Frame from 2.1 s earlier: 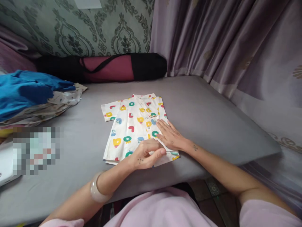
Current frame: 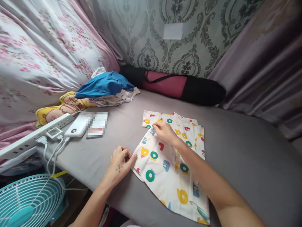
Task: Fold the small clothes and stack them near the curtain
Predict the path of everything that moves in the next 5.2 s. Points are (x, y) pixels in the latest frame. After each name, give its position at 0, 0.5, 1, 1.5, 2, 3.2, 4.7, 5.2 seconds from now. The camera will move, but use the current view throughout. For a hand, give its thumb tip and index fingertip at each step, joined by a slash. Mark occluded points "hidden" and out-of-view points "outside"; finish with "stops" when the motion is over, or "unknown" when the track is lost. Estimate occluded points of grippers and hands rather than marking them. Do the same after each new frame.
white shirt with colorful letter print: (171, 156) (171, 145) (173, 155) (182, 159) stops
left hand: (137, 155)/(131, 160) (136, 154)/(132, 159) (140, 156)/(137, 160) (154, 172)/(161, 168) (147, 172)/(158, 169) (152, 181)/(160, 174) (139, 161)/(142, 162) (139, 162)/(141, 162)
right hand: (155, 126)/(152, 130) (143, 118)/(145, 114) (166, 112)/(163, 111) (187, 126)/(186, 121) (190, 131)/(191, 126) (169, 120)/(169, 114) (150, 154)/(152, 136) (140, 194)/(138, 166)

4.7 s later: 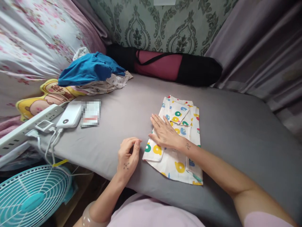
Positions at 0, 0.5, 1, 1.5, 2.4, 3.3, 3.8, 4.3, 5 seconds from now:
white shirt with colorful letter print: (177, 134) (177, 134) (177, 134) (177, 134) (177, 134) (177, 134) (178, 138) (184, 130) (179, 124)
left hand: (139, 142)/(141, 143) (138, 143)/(141, 142) (150, 153)/(157, 148) (150, 153)/(157, 149) (155, 158)/(161, 155) (150, 166)/(155, 162) (150, 164)/(157, 163) (160, 143)/(164, 143) (163, 116)/(162, 114)
right hand: (149, 135)/(149, 120) (142, 169)/(138, 147) (174, 113)/(173, 106) (181, 105)/(183, 100) (163, 123)/(161, 114) (191, 181)/(186, 162) (200, 184)/(191, 173) (211, 158)/(202, 157) (204, 130)/(200, 129)

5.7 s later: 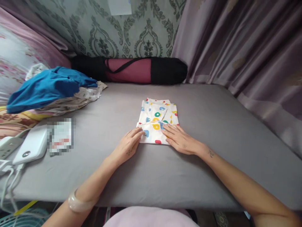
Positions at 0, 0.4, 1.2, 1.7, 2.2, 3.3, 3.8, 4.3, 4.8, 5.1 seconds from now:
left hand: (140, 139)/(146, 133) (136, 136)/(141, 132) (128, 131)/(132, 128) (126, 131)/(130, 126) (141, 143)/(143, 134) (142, 133)/(143, 133) (133, 140)/(143, 137) (137, 126)/(139, 125) (142, 107)/(144, 109) (141, 109)/(141, 105)
right hand: (167, 140)/(161, 131) (154, 137)/(147, 128) (138, 138)/(132, 129) (136, 152)/(130, 141) (157, 132)/(156, 120) (183, 141)/(174, 133) (190, 144)/(177, 137) (188, 129)/(184, 126) (177, 110)/(176, 111) (177, 112)/(177, 111)

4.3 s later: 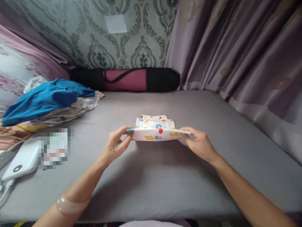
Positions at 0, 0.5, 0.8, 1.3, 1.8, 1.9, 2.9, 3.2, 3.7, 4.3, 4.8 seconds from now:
left hand: (132, 134)/(134, 132) (138, 114)/(140, 116) (137, 116)/(137, 112) (152, 123)/(152, 118) (149, 123)/(143, 117) (147, 124)/(143, 117) (137, 125)/(137, 120) (137, 125)/(137, 120) (131, 123)/(133, 118) (135, 119)/(133, 119) (141, 122)/(138, 122)
right hand: (182, 134)/(178, 131) (172, 116)/(171, 117) (172, 117)/(173, 117) (153, 123)/(152, 117) (157, 123)/(160, 116) (161, 123)/(163, 116) (158, 123)/(160, 116) (150, 122)/(151, 115) (137, 124)/(138, 116) (172, 112)/(172, 112) (170, 118)/(172, 121)

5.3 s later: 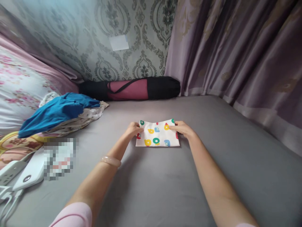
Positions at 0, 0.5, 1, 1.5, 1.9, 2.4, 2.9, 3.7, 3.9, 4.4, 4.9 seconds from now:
white shirt with colorful letter print: (158, 134) (159, 119) (156, 131) (157, 136) stops
left hand: (143, 132)/(141, 130) (143, 115)/(140, 106) (138, 138)/(145, 135) (140, 130)/(147, 127) (152, 131)/(150, 126) (150, 132)/(144, 126) (150, 129)/(146, 123) (154, 132)/(153, 126) (153, 133)/(153, 127) (140, 133)/(144, 128) (149, 135)/(147, 128)
right hand: (168, 129)/(169, 127) (175, 114)/(176, 112) (179, 136)/(171, 135) (165, 122)/(161, 119) (155, 133)/(156, 125) (162, 131)/(168, 125) (162, 128)/(165, 120) (157, 132)/(156, 125) (156, 133)/(156, 126) (149, 136)/(149, 128) (156, 131)/(157, 124)

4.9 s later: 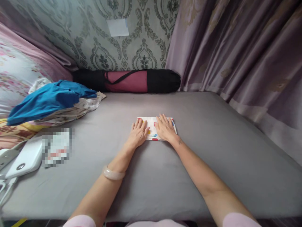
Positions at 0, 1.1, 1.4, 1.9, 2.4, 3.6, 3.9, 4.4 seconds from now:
white shirt with colorful letter print: (154, 128) (155, 129) (156, 128) (154, 128) (175, 122) (212, 115) (217, 114) (219, 114)
left hand: (148, 128)/(146, 121) (140, 127)/(135, 129) (140, 127)/(137, 128) (142, 124)/(137, 117) (164, 117)/(163, 114) (192, 128)/(192, 123) stops
right hand: (155, 124)/(156, 117) (173, 128)/(175, 131) (171, 130)/(173, 130) (170, 128)/(172, 125) (189, 126)/(186, 121) (231, 117)/(226, 112) (237, 116)/(232, 111) (240, 116)/(235, 110)

